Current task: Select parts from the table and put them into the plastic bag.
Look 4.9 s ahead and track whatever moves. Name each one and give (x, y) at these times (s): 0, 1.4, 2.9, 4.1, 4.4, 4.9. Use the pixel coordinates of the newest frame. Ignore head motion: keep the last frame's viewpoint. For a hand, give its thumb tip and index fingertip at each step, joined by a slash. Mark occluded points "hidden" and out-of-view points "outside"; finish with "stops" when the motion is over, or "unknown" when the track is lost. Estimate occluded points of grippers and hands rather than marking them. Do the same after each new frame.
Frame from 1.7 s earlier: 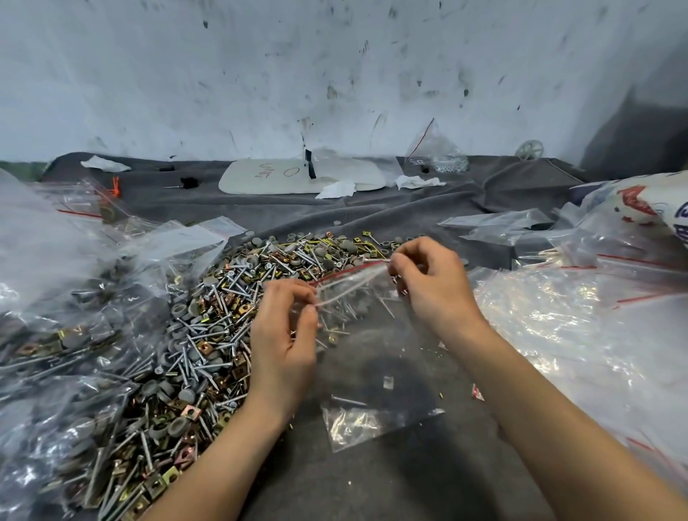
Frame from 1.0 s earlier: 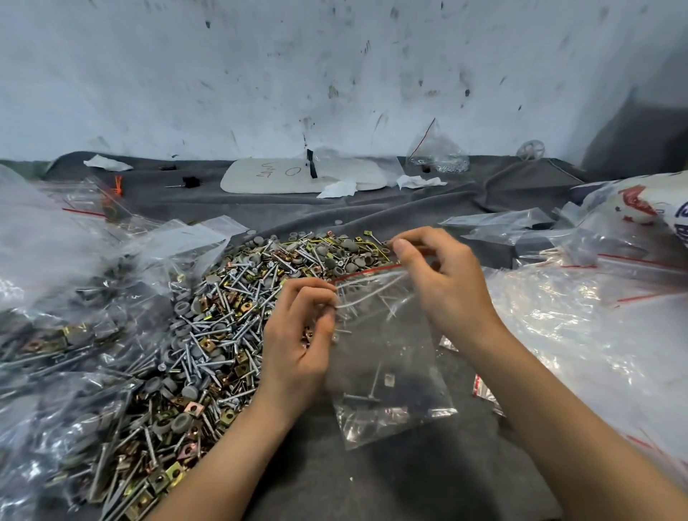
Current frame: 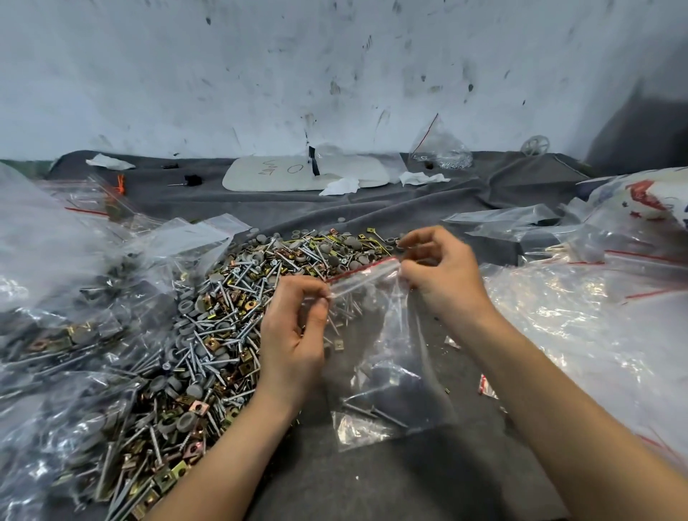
clear zip bag with red strip: (382, 351) (365, 346) (387, 365) (357, 349) (376, 357) (377, 360)
left hand: (323, 298)/(331, 294) (307, 293)/(315, 284) (343, 310)/(348, 306) (301, 296)/(312, 295) (330, 306)/(338, 306) (335, 308)/(345, 309)
right hand: (396, 266)/(399, 245) (365, 306)/(360, 322) (381, 264)/(369, 240) (357, 343)/(359, 334) (401, 279)/(397, 275) (376, 258)/(373, 243)

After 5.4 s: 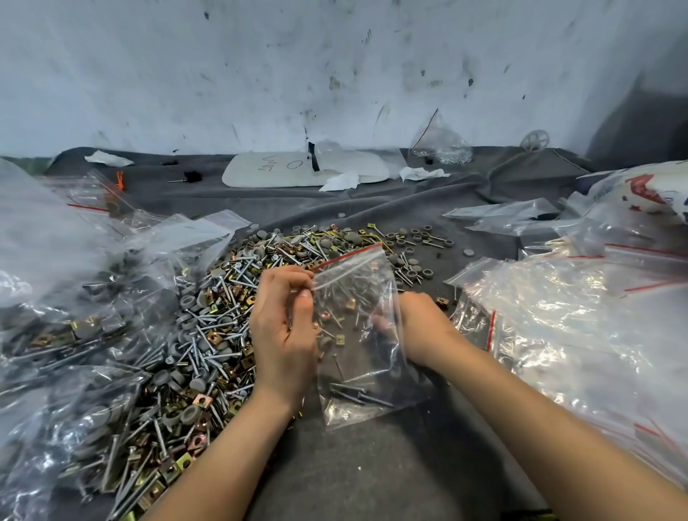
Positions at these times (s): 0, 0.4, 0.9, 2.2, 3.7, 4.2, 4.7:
clear zip bag with red strip: (362, 335) (363, 337) (376, 351) (366, 336) (339, 340) (339, 339) (365, 347)
left hand: (304, 290)/(317, 285) (306, 291)/(317, 288) (338, 303)/(347, 304) (318, 291)/(326, 287) (279, 288)/(293, 280) (281, 283)/(301, 274) (332, 301)/(340, 294)
right hand: (377, 318)/(385, 332) (386, 322)/(379, 326) (379, 263)/(368, 249) (390, 268)/(389, 258) (327, 330)/(330, 342) (341, 337)/(338, 340) (410, 254)/(404, 247)

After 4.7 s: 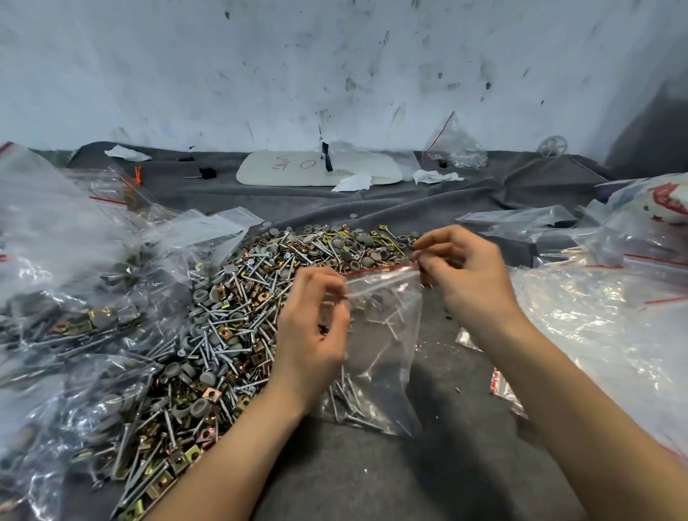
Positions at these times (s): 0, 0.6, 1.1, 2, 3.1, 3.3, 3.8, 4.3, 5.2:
clear zip bag with red strip: (373, 349) (373, 343) (352, 337) (368, 351) (352, 339) (351, 339) (350, 339) (351, 340) (366, 354)
left hand: (341, 302)/(348, 295) (333, 285)/(340, 279) (309, 275)/(317, 270) (336, 289)/(341, 294) (309, 274)/(318, 277) (306, 274)/(316, 277) (306, 275)/(316, 278) (307, 276)/(317, 278) (336, 302)/(349, 296)
right hand: (420, 256)/(415, 249) (406, 245)/(394, 244) (328, 355)/(322, 352) (404, 247)/(400, 245) (372, 334)/(363, 320) (344, 345)/(333, 322) (339, 338)/(340, 327) (334, 345)/(340, 336) (374, 272)/(366, 256)

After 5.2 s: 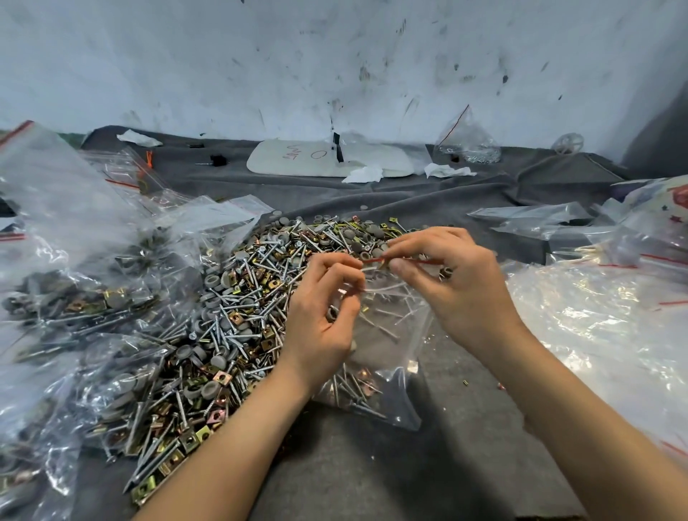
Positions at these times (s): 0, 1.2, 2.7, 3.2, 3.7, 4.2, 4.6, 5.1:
clear zip bag with red strip: (378, 344) (366, 325) (374, 329) (369, 325) (372, 324) (383, 336) (383, 335) (369, 329)
left hand: (351, 291)/(364, 286) (322, 272)/(334, 258) (328, 268)/(338, 262) (323, 265)/(334, 259) (328, 264)/(336, 260) (356, 284)/(363, 283) (344, 275)/(350, 271) (329, 268)/(335, 268)
right hand: (391, 262)/(383, 246) (372, 318)/(364, 319) (399, 285)/(389, 279) (375, 310)/(366, 297) (375, 312)/(373, 298) (418, 226)/(425, 221) (418, 238)/(410, 240) (350, 339)/(352, 333)

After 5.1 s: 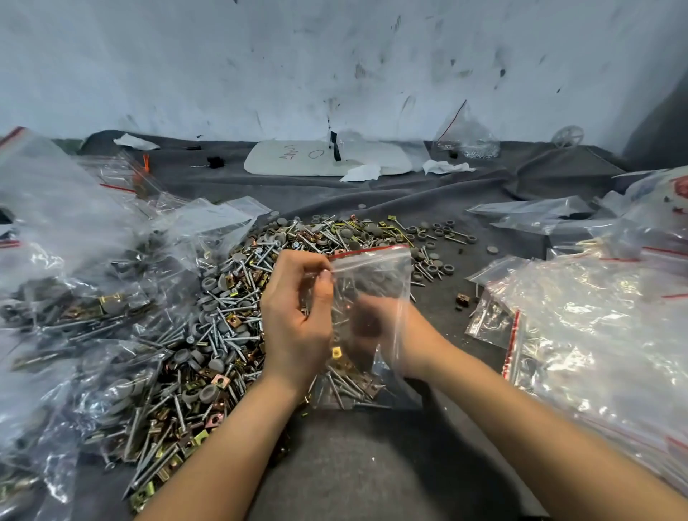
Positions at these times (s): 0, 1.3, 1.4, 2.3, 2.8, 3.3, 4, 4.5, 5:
clear zip bag with red strip: (365, 330) (437, 273) (427, 284) (395, 292) (393, 291) (395, 285) (363, 327) (435, 326) (453, 310)
left hand: (324, 269)/(330, 269) (361, 230)/(356, 173) (300, 257)/(288, 192) (335, 373)/(279, 319) (355, 369)/(344, 320) (285, 468)/(257, 406) (291, 321)/(287, 325) (465, 179)/(471, 148) (453, 225)/(452, 212)
right hand: (349, 340)/(351, 334) (473, 225)/(456, 217) (458, 241)/(443, 228) (415, 265)/(402, 253) (409, 266)/(399, 254) (412, 242)/(409, 247) (381, 319)/(370, 309) (479, 238)/(466, 235) (510, 236)/(490, 239)

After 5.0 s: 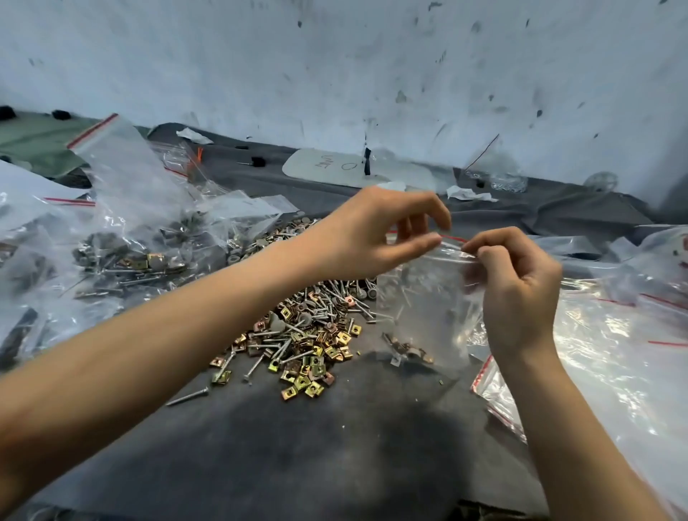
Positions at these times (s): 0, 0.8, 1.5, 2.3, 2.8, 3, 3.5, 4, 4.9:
clear zip bag with red strip: (427, 306) (414, 304) (421, 305) (420, 306) (414, 309) (412, 314) (414, 309) (413, 310) (417, 314)
left hand: (436, 234)/(439, 224) (303, 324)/(303, 315) (402, 241)/(399, 229) (272, 326)/(276, 322) (290, 319)/(283, 312) (375, 270)/(369, 258) (375, 229)/(373, 230) (306, 302)/(310, 294) (414, 251)/(415, 244)
right hand: (484, 251)/(465, 250) (460, 261)/(444, 266) (457, 259)/(441, 262) (466, 256)/(449, 257) (457, 261)/(437, 263) (442, 268)/(425, 269) (450, 262)/(435, 265) (454, 261)/(438, 266) (449, 261)/(430, 265)

